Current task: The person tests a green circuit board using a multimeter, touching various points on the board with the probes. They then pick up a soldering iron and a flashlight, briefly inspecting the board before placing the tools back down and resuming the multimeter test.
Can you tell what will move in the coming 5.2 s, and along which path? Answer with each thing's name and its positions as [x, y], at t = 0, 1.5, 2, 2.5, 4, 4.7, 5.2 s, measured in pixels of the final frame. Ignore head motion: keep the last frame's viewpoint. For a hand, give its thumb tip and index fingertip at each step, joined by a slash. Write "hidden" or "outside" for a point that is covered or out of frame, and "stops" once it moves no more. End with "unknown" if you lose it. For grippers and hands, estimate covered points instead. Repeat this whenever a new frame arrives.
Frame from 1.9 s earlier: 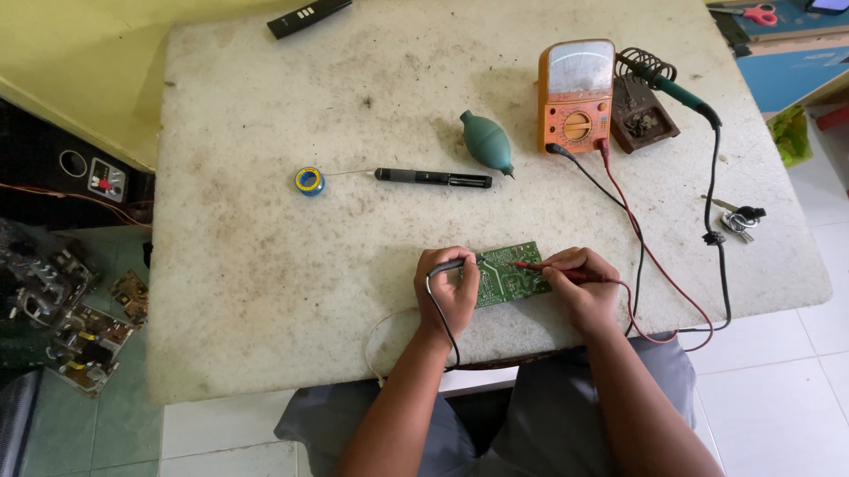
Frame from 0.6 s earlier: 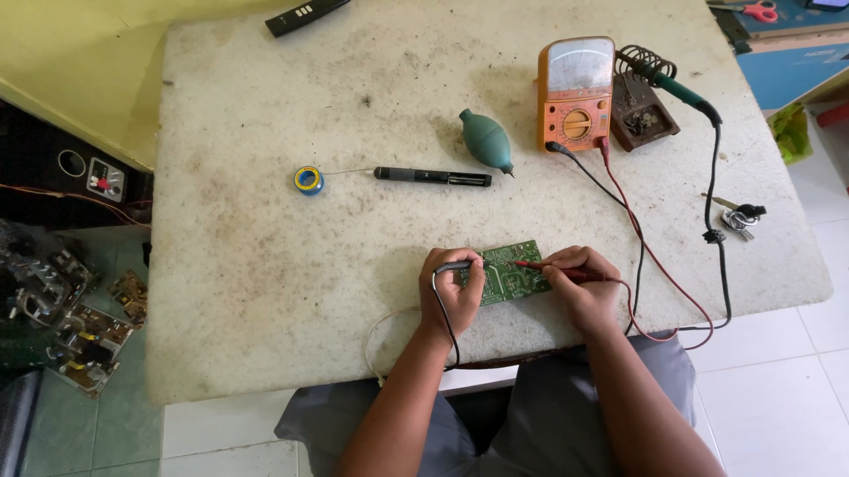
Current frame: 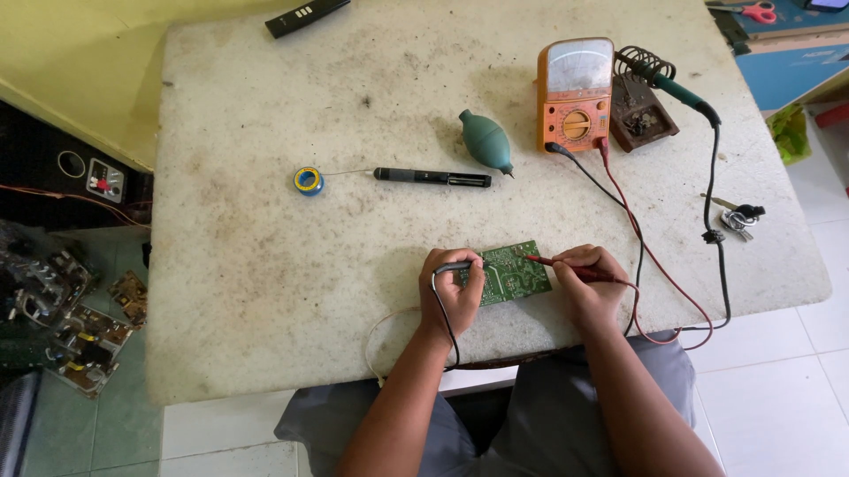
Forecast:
black multimeter probe: [455, 266] [455, 266] [454, 265] [454, 268] [432, 299] stops
left hand: [476, 263]/[477, 262] [477, 263]/[477, 264] [478, 263]/[477, 263] [478, 264]/[477, 264] [454, 293]/[457, 291] stops

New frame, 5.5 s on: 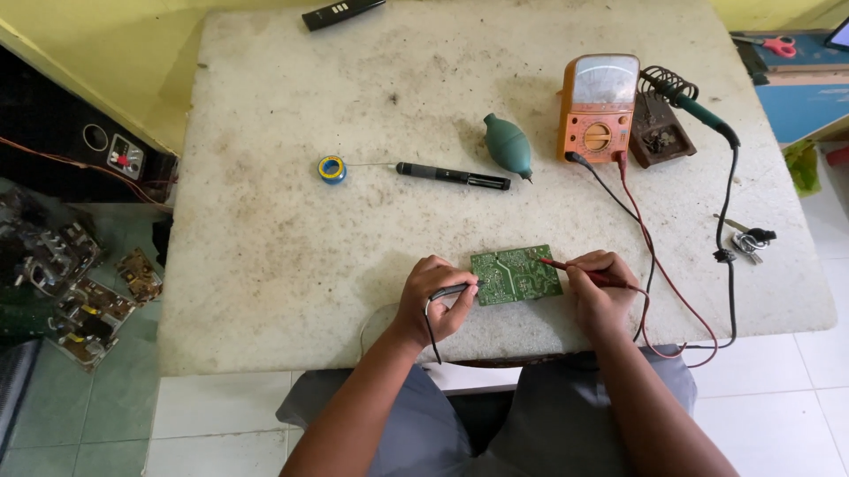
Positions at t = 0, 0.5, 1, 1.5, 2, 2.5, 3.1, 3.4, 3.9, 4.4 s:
red multimeter probe: [581, 272] [582, 269] [551, 284] stops
right hand: [571, 266]/[581, 271] [571, 266]/[582, 270] [535, 279]/[549, 284] stops

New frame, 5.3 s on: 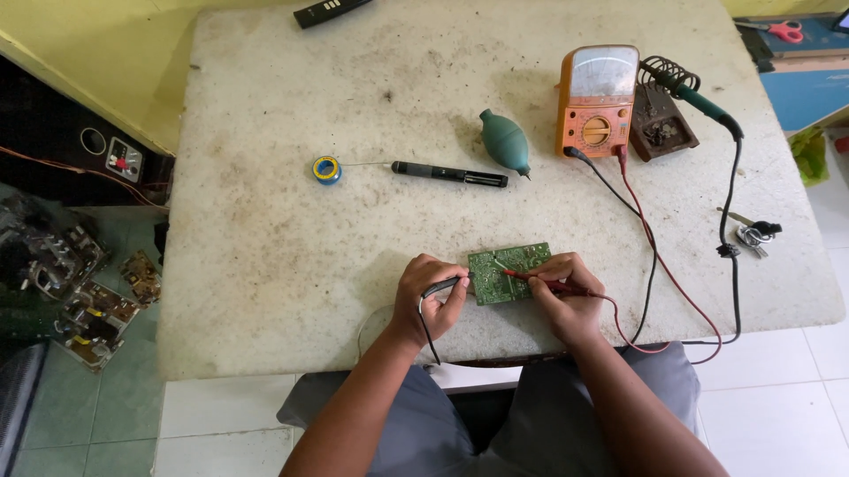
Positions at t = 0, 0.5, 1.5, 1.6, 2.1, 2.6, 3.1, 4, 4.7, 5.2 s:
right hand: [529, 278]/[543, 281] [530, 278]/[542, 280] [533, 279]/[546, 282] [532, 280]/[546, 283] [533, 280]/[546, 283] [533, 280]/[546, 285] [532, 280]/[545, 283] [523, 292]/[538, 293] stops

